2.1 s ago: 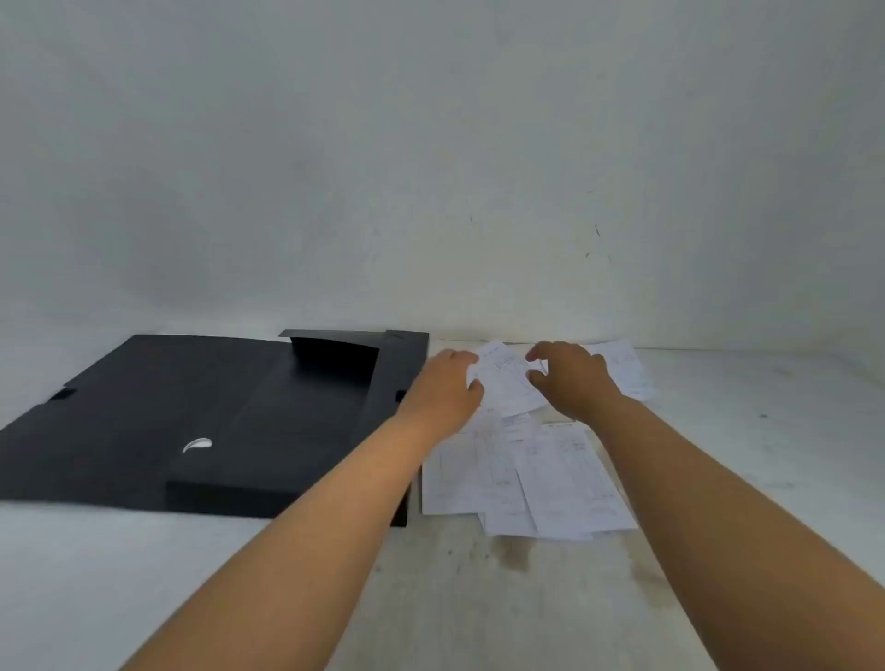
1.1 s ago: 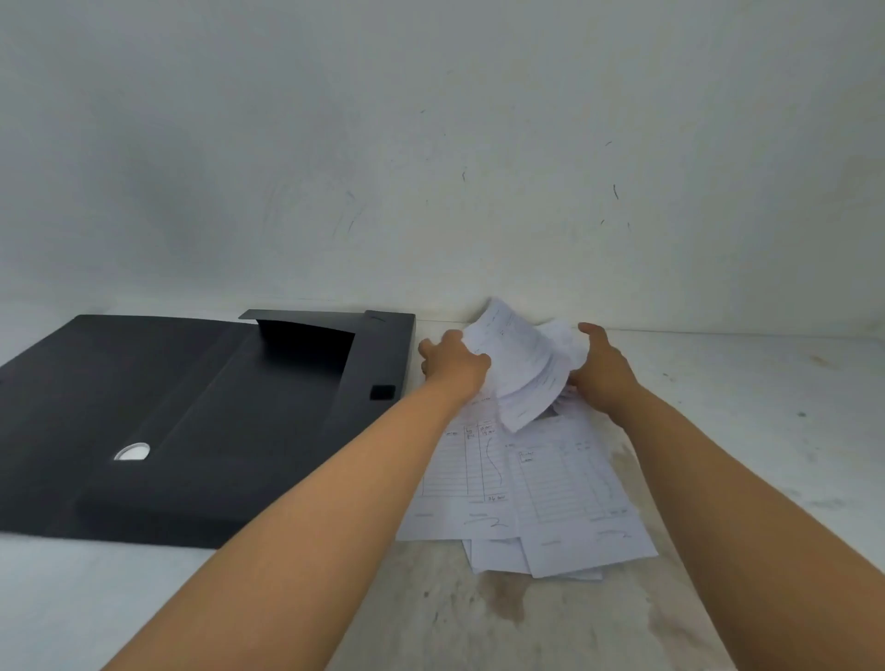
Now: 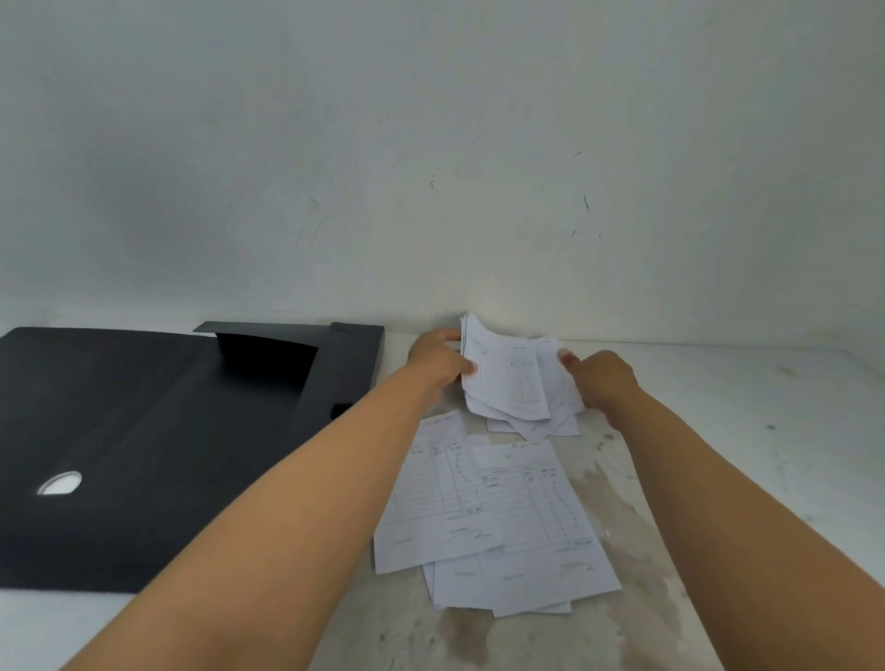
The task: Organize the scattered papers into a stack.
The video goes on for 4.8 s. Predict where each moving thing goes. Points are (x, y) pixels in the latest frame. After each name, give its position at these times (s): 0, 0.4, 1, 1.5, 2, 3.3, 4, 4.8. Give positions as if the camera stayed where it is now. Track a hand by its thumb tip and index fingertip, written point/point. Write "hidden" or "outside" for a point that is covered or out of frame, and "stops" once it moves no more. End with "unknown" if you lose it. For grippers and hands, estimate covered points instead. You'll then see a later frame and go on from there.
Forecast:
stack of white paper receipts: (517, 378) (516, 376) (566, 331) (593, 435) (579, 452) (499, 433) (520, 364) (512, 324)
left hand: (473, 376)/(462, 343) (486, 378)/(479, 346) (509, 396)/(491, 366) (490, 480)/(469, 431) (494, 479)/(461, 430) (465, 399)/(461, 341) (474, 365)/(407, 346) (448, 348)/(433, 331)
right hand: (562, 348)/(571, 389) (521, 382)/(545, 366) (587, 357)/(589, 332) (631, 458)/(623, 430) (620, 482)/(612, 448) (505, 464)/(528, 400) (523, 394)/(548, 364) (502, 352)/(528, 322)

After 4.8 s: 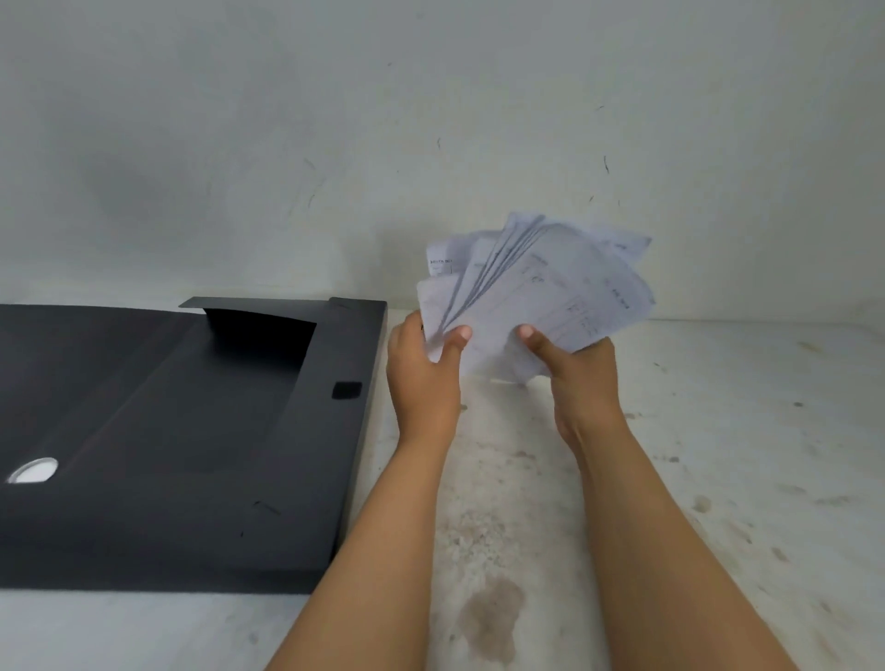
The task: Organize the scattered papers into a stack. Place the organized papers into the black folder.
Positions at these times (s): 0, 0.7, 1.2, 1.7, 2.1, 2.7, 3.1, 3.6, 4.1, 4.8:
stack of white paper receipts: (532, 293) (511, 313) (502, 319) (496, 320) (503, 312) (498, 304) (495, 319) (494, 312) (496, 290) (200, 258)
left hand: (460, 321)/(443, 304) (450, 339)/(453, 334) (454, 341)/(462, 336) (456, 342)/(462, 331) (453, 341)/(453, 315) (471, 322)/(413, 253) (453, 339)/(442, 309) (435, 340)/(443, 310) (433, 334)/(438, 309) (89, 305)/(104, 262)
right hand: (519, 325)/(547, 293) (497, 341)/(533, 314) (558, 264)/(594, 208) (530, 291)/(549, 229) (535, 332)/(556, 309) (517, 317)/(567, 259) (523, 365)/(521, 323) (541, 360)/(523, 338) (543, 345)/(535, 320) (285, 329)/(291, 282)

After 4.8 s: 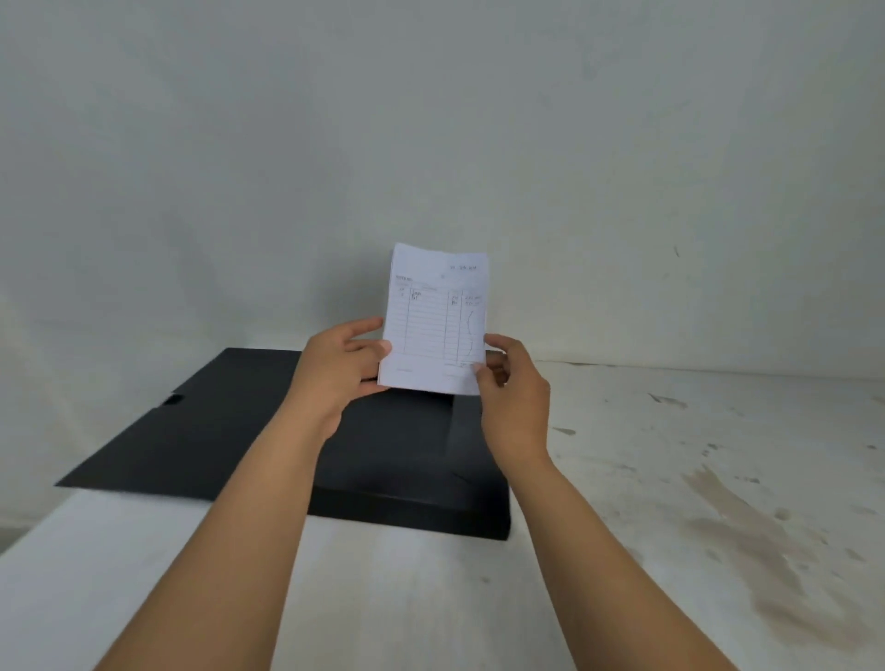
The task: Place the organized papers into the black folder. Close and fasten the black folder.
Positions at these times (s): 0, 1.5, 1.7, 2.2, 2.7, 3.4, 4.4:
stack of white paper receipts: (436, 320) (425, 424) (439, 428) stops
left hand: (387, 344)/(384, 321) (392, 433)/(399, 429) (424, 442)/(424, 434) (426, 443)/(425, 436) (258, 450)/(254, 433) (158, 452)/(119, 447) (230, 326)/(195, 251)
right hand: (483, 362)/(484, 334) (466, 419)/(454, 427) (468, 421)/(462, 411) (445, 429)/(449, 418) (452, 435)/(448, 439) (454, 431)/(448, 442) (506, 431)/(504, 399)

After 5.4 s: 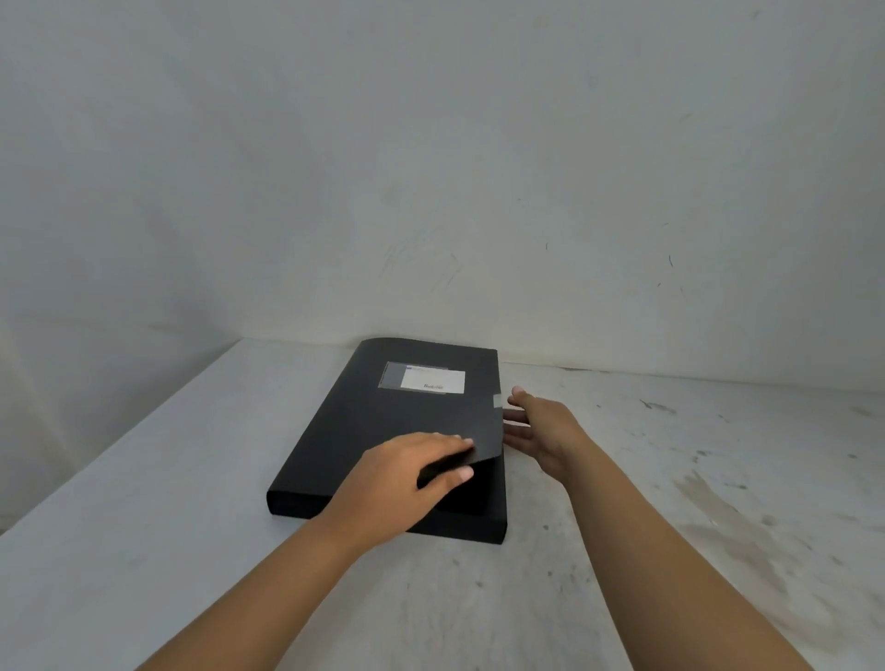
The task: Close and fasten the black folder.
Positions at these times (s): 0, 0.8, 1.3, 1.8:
left hand: (469, 469)/(472, 432) (473, 503)/(470, 471) (473, 507)/(478, 463) (465, 450)/(470, 425)
right hand: (513, 392)/(503, 402) (490, 409)/(486, 400) (476, 424)/(488, 398) (506, 425)/(514, 399)

